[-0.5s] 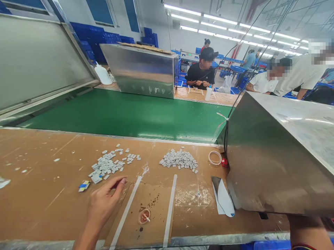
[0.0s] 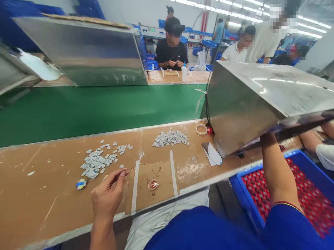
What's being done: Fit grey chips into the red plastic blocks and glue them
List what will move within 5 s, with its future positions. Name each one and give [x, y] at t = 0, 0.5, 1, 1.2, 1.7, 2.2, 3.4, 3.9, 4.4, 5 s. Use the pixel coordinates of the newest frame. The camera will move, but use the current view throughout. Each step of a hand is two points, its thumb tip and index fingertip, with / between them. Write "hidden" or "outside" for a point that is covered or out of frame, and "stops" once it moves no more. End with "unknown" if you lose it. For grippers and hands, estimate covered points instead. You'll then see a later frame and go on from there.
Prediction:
bunch of red plastic blocks: hidden [234, 162] [140, 154] [143, 156] [136, 161] stops
red plastic block with grey chips: hidden hidden hidden hidden [137, 163] [124, 216] [146, 200] [147, 201] [146, 201] [140, 204]
thin white glue applicator stick: [156, 185] [156, 185] [156, 185] [156, 185] [156, 185] hidden [158, 183] [150, 194] [146, 198] [157, 187]
left hand: [124, 173]/[125, 171] [116, 193]/[121, 190] [115, 188]/[122, 186] [121, 182]/[127, 181] [112, 204]/[118, 197] [116, 226]/[132, 201] [146, 206]/[147, 196] [146, 206]/[147, 196] [146, 206]/[146, 196] [142, 207]/[142, 197]

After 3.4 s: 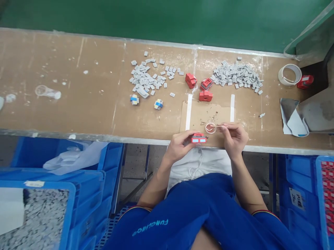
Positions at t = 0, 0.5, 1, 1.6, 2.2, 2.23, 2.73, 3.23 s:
red plastic block with grey chips: [199, 138] [199, 139] [199, 139] [194, 139] [194, 140] [194, 140] [194, 142] [196, 146]
thin white glue applicator stick: [216, 126] [210, 136] [204, 137] [216, 130] stops
left hand: [199, 143]/[199, 134] [198, 143]/[199, 134] [198, 143]/[200, 135] [196, 142]/[196, 134] [195, 145]/[195, 138] [195, 145]/[196, 138] [196, 146]/[197, 139] [197, 154]/[202, 138]
right hand: [221, 126]/[223, 128] [216, 137]/[219, 138] [208, 139]/[209, 140] [219, 128]/[218, 119] [236, 86]/[238, 83] [236, 86]/[238, 83] [240, 93]/[234, 95] [238, 122]/[236, 118]

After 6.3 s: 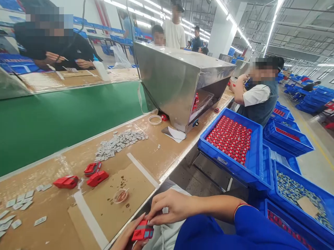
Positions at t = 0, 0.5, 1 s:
red plastic block with grey chips: [142, 231] [151, 229] [157, 224]
small grey chip: [148, 223] [156, 221] [162, 220]
right hand: [146, 239]/[145, 226] [154, 236]/[154, 225] [159, 226]/[164, 226]

